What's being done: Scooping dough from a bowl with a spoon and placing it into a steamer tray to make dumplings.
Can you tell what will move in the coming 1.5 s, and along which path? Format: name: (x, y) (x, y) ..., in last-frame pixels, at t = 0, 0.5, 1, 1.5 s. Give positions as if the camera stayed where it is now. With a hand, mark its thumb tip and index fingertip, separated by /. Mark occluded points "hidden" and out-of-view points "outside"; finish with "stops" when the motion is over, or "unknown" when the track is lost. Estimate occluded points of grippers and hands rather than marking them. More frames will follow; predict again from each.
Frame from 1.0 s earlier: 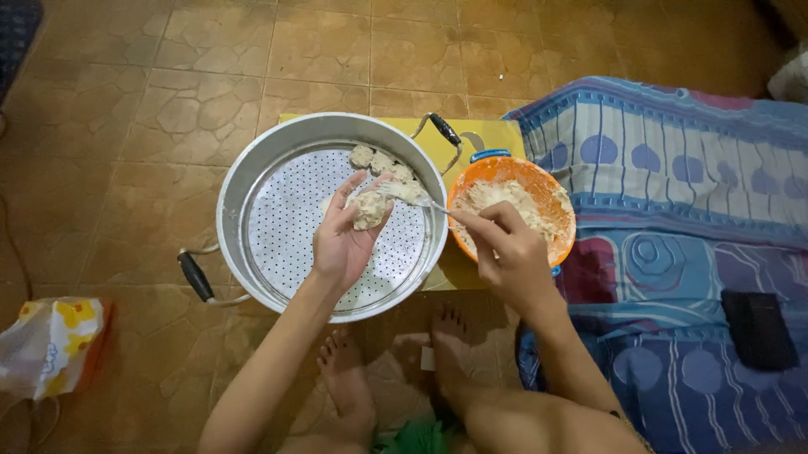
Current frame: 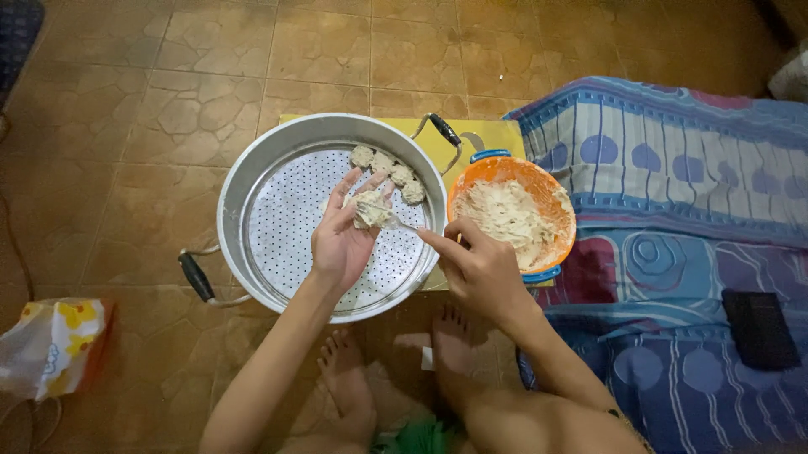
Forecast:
left hand: (353, 202)/(355, 168) (349, 203)/(356, 169) (346, 205)/(351, 168) (320, 200)/(350, 170)

